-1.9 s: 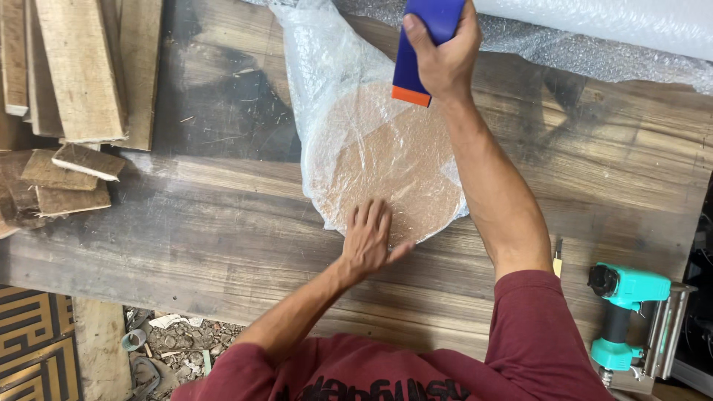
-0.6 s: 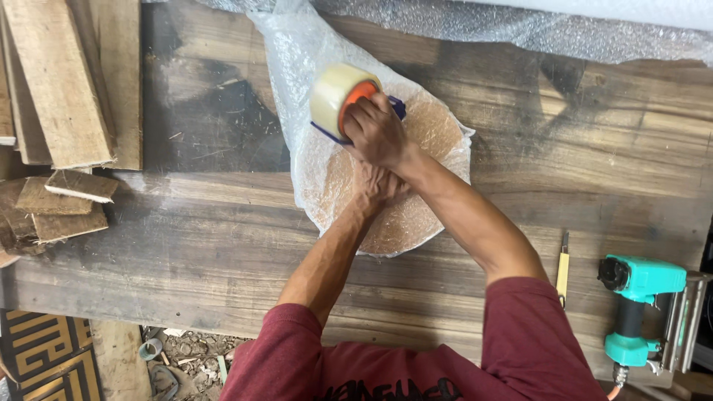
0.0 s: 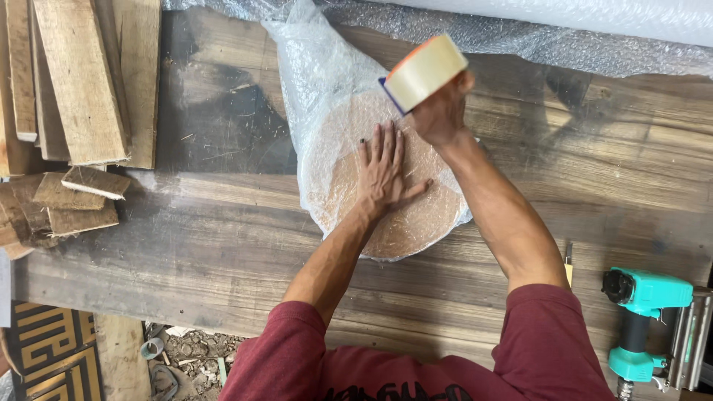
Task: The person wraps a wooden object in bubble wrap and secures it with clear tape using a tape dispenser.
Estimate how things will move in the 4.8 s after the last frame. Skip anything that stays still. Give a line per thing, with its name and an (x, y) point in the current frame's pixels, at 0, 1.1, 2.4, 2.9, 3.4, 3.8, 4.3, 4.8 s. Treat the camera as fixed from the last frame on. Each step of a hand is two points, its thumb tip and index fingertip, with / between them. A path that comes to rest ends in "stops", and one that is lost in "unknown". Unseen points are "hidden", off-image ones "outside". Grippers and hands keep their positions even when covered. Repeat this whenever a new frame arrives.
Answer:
round wooden object in bubble wrap: (359, 134) (393, 163) (373, 209) (349, 234) (359, 228) (318, 208) (314, 210) (324, 204)
blue and orange tape dispenser with clear tape: (423, 76) (510, 255) (488, 247) (488, 247) (488, 247) (488, 247) (439, 234) (408, 241)
left hand: (432, 185)/(400, 131) (358, 190)/(321, 158) (349, 233)/(308, 216) (314, 224)/(271, 204) (323, 184)/(269, 152) (322, 225)/(255, 220) (316, 227)/(252, 221) (315, 219)/(251, 195)
right hand: (399, 87)/(408, 73) (486, 242)/(499, 243) (431, 192)/(463, 164) (394, 255)/(415, 231) (350, 293)/(385, 248) (393, 256)/(412, 227) (415, 239)/(418, 199) (386, 251)/(384, 210)

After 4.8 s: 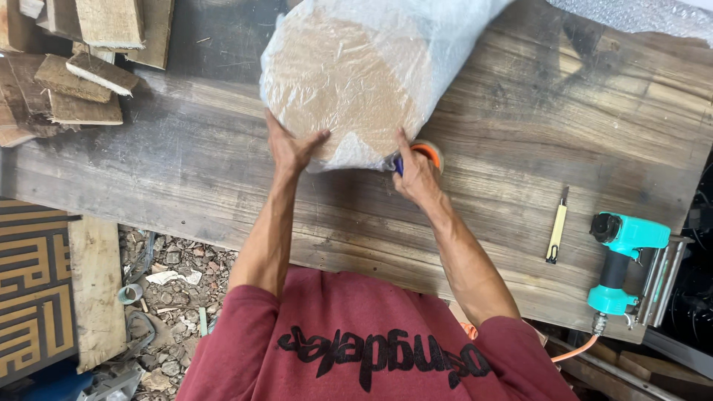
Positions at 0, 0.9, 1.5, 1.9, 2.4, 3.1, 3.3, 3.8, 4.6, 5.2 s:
round wooden object in bubble wrap: (359, 72) (373, 83) (373, 83) (373, 83) (373, 83) (353, 73) (345, 74) (408, 42) (366, 12) outside
blue and orange tape dispenser with clear tape: (419, 159) (408, 192) (403, 143) (415, 92) (382, 114) (385, 78) (375, 69) (363, 49) outside outside
left hand: (329, 130)/(266, 101) (371, 186)/(352, 166) (366, 188)/(374, 177) (365, 212)/(366, 208) (356, 179)/(357, 179) (349, 155)/(342, 146) (352, 151)/(353, 144) (357, 136)/(355, 128) (395, 164)/(373, 121) (392, 103)/(370, 58)
right hand: (393, 176)/(396, 132) (399, 189)/(420, 147) (422, 106)/(434, 93) (426, 57)/(447, 40) (383, 105)/(399, 80) (387, 60)/(405, 34) (373, 50)/(390, 25) (359, 27)/(374, 9) outside outside

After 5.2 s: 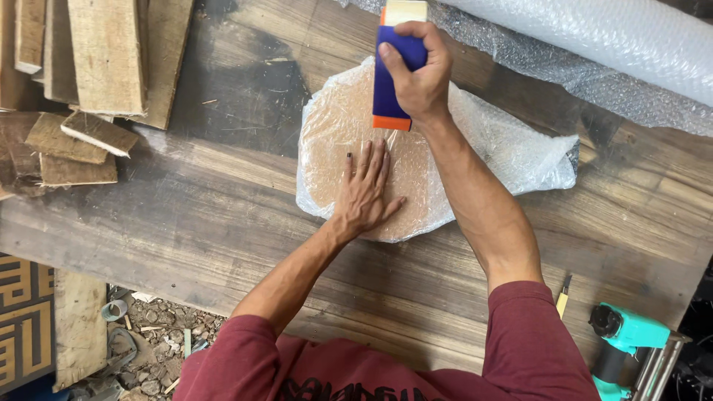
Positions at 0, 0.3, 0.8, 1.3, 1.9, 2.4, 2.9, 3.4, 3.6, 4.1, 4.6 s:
round wooden object in bubble wrap: (412, 150) (413, 152) (424, 131) (434, 146) (415, 152) (418, 151) (413, 152) (410, 156) (414, 152) (419, 155) (424, 163)
blue and orange tape dispenser with clear tape: (399, 65) (412, 40) (368, 67) (360, 113) (431, 67) (432, 34) (422, 25) (427, 34) (499, 37) (493, 243) (479, 275)
left hand: (409, 199)/(390, 150) (409, 203)/(390, 153) (408, 203)/(388, 154) (414, 197)/(395, 160) (421, 167)/(389, 116) (423, 170)/(392, 117) (394, 98)/(389, 96) (392, 107)/(389, 102) (395, 109)/(375, 71) (422, 139)/(410, 98) (369, 151)/(330, 107)
right hand: (386, 44)/(400, 32) outside (338, 108)/(337, 106) (343, 142)/(343, 143) (405, 69)/(441, 50) (414, 16)/outside (384, 52)/(422, 30) (383, 54)/(416, 39) (438, 59)/(499, 37) (465, 249)/(495, 242) (417, 253)/(444, 241)

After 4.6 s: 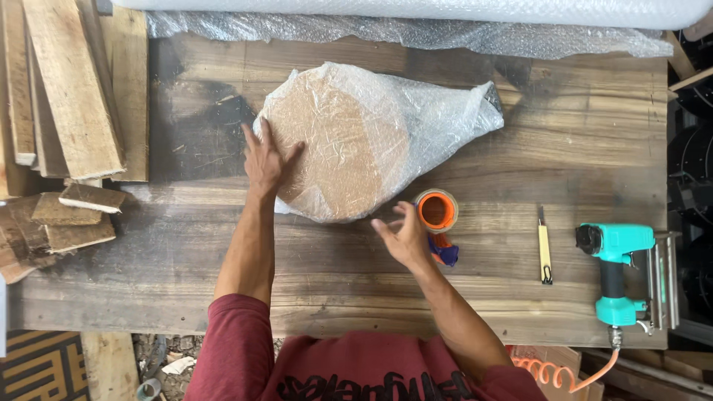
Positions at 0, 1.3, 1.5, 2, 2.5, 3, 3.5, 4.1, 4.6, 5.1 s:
round wooden object in bubble wrap: (356, 139) (330, 157) (330, 157) (330, 157) (330, 157) (330, 157) (320, 157) (319, 162) (322, 160) (306, 162)
blue and orange tape dispenser with clear tape: (438, 221) (436, 232) (430, 269) (419, 285) (419, 232) (365, 286) (347, 249) (352, 191) (344, 178) (325, 175)
left hand: (306, 142)/(265, 118) (358, 273)/(322, 252) (391, 286)/(368, 266) (389, 303)/(388, 297) (376, 326)/(377, 321) (337, 249)/(335, 245) (343, 244)/(339, 247) (344, 223)/(334, 221) (344, 211)/(335, 216) (349, 221)/(345, 217)
right hand: (376, 217)/(401, 203) (415, 241)/(426, 229) (419, 249)/(426, 244) (409, 248)/(410, 249) (406, 198)/(412, 191) (350, 270)/(365, 251) (335, 232)/(351, 213) (340, 174)/(359, 167) (327, 188)/(348, 172) (307, 196)/(335, 178)

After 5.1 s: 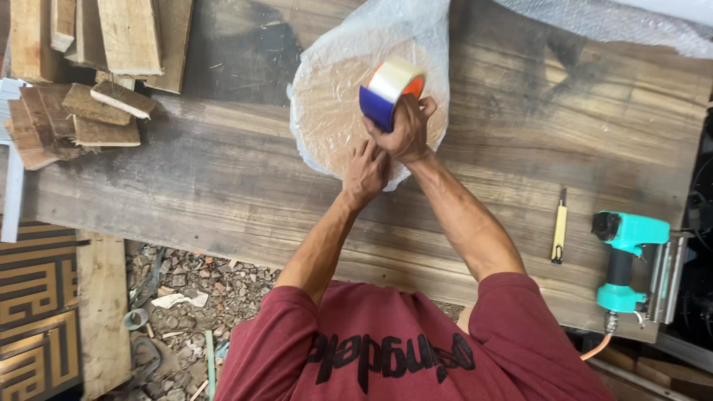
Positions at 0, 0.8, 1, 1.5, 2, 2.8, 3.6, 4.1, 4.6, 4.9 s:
round wooden object in bubble wrap: (356, 95) (367, 92) (368, 94) (372, 88) (385, 79) (386, 78) (384, 96) (377, 128) (348, 143) (331, 141)
blue and orange tape dispenser with clear tape: (391, 94) (415, 51) (412, 52) (425, 34) (493, 158) (495, 165) stops
left hand: (388, 163)/(385, 158) (394, 131)/(387, 124) (398, 121)/(396, 127) (397, 123)/(397, 120) (397, 112)/(383, 84) (410, 107)/(384, 73) (331, 96)/(307, 94) (316, 153)/(296, 166) (304, 124)/(269, 126) (344, 112)/(307, 77)
right hand: (360, 120)/(391, 108) (385, 70)/(414, 52) (373, 83)/(403, 71) (398, 66)/(414, 61) (468, 159)/(488, 147) (402, 145)/(417, 127) (407, 142)/(457, 122) (421, 161)/(455, 143) (377, 215)/(392, 198) (381, 190)/(395, 183)

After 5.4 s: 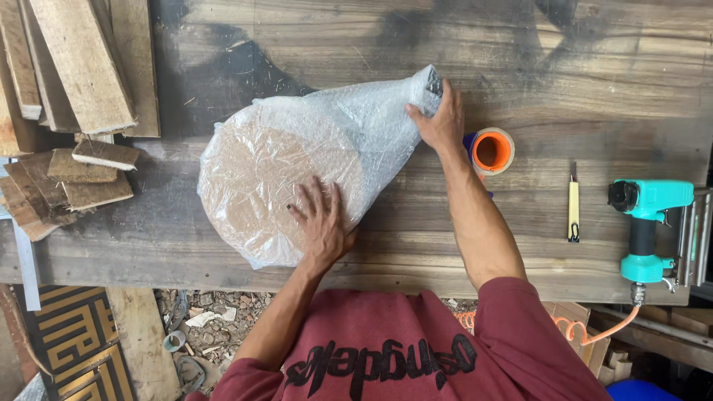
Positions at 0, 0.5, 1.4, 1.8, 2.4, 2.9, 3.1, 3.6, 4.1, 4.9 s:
round wooden object in bubble wrap: (309, 165) (283, 123) (303, 72) (298, 75) (300, 91) (308, 104) stops
blue and orange tape dispenser with clear tape: (488, 156) (488, 156) (488, 156) (488, 156) (484, 164) (468, 199) (451, 206) (418, 218) (490, 207) (485, 187)
left hand: (360, 229)/(334, 181) (310, 202)/(308, 145) (271, 116)/(281, 78) (349, 158)/(327, 133) (382, 199)/(370, 178) (439, 231)/(428, 201) (426, 230)/(417, 214) (399, 245)/(392, 238) (348, 265)/(343, 260) (328, 233)/(323, 228)
right hand: (407, 107)/(446, 80) (404, 95)/(438, 68) (387, 199)/(379, 157) (374, 206)/(372, 186) (459, 165)/(481, 143) (444, 169)/(452, 166) (427, 170)/(435, 168) (406, 171)/(410, 175) (515, 162)/(489, 166) (507, 159)/(509, 165)

